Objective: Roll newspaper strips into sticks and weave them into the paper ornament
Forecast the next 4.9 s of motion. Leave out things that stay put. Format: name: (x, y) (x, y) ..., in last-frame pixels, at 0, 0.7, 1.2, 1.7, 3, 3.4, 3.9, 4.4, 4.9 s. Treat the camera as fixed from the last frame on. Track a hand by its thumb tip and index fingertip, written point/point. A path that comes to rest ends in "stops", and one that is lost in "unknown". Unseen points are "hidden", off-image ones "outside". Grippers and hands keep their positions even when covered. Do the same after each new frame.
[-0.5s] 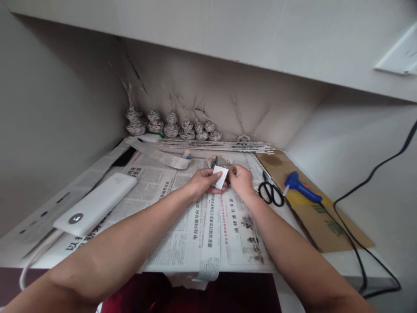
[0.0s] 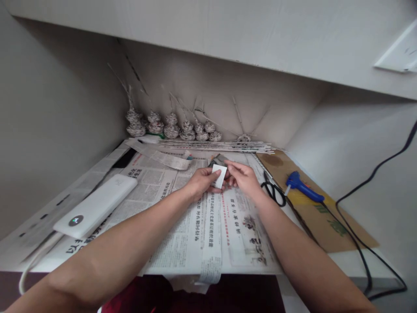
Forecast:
right hand: (228, 167)/(225, 161) (225, 171)/(220, 174) (225, 170)/(221, 173) (226, 172)/(221, 174) (225, 172)/(222, 173) (227, 171)/(223, 172) (228, 172)/(225, 174) stops

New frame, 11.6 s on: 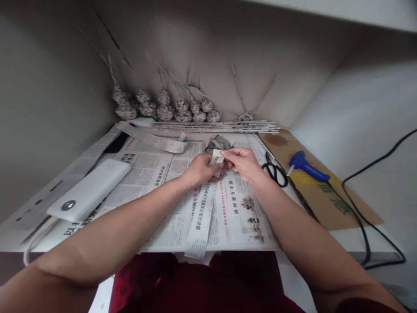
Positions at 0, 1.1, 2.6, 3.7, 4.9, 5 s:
left hand: (226, 165)/(225, 167) (228, 165)/(227, 167) (226, 159)/(225, 164) (225, 159)/(225, 163) (221, 153)/(224, 158) (219, 152)/(223, 157)
right hand: (220, 152)/(222, 155) (223, 154)/(220, 155) (223, 149)/(224, 153) (222, 148)/(227, 156) (226, 151)/(223, 146) (226, 151)/(225, 141)

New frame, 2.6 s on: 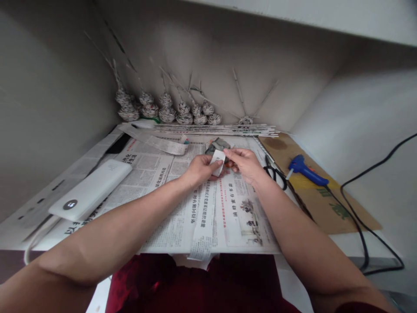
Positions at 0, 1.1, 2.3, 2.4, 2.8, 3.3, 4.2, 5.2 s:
left hand: (226, 161)/(225, 166) (225, 161)/(225, 165) (221, 155)/(224, 161) (220, 154)/(223, 160) (223, 156)/(225, 164) (225, 157)/(225, 165) (228, 170)/(228, 168) (224, 159)/(225, 166)
right hand: (224, 151)/(225, 156) (222, 150)/(227, 158) (226, 154)/(224, 149) (226, 153)/(225, 143) (221, 155)/(219, 156) (222, 153)/(222, 158) stops

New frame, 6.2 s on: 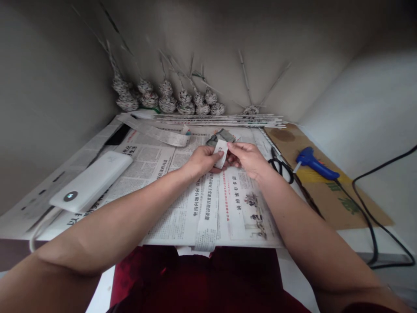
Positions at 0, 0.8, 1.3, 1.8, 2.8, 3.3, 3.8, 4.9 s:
right hand: (227, 143)/(227, 151) (224, 149)/(224, 152) (224, 148)/(225, 152) (222, 148)/(225, 150) (222, 148)/(225, 150) (229, 146)/(228, 141) (230, 148)/(229, 148) (226, 147)/(225, 151)

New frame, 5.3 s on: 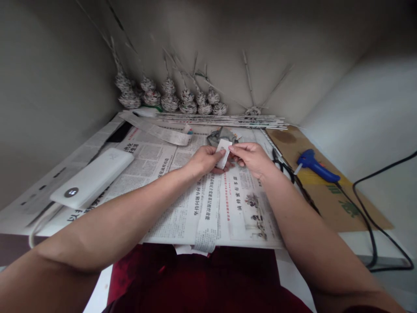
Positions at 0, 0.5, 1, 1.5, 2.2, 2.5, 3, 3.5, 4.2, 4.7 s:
long newspaper strip: (210, 196) (210, 195) (209, 196) (209, 195) (210, 196) (211, 196) (211, 196) (212, 198) (214, 200) (215, 202)
left hand: (229, 150)/(231, 158) (231, 155)/(231, 159) (232, 156)/(230, 161) (232, 157)/(231, 161) (234, 163)/(235, 164) (239, 159)/(234, 161) (236, 158)/(233, 162) (238, 161)/(236, 166) (238, 163)/(239, 168) (238, 161)/(240, 169)
right hand: (228, 148)/(227, 152) (226, 147)/(228, 151) (227, 147)/(228, 150) (227, 147)/(228, 149) (225, 147)/(232, 152) (224, 146)/(235, 153) (225, 149)/(226, 153) stops

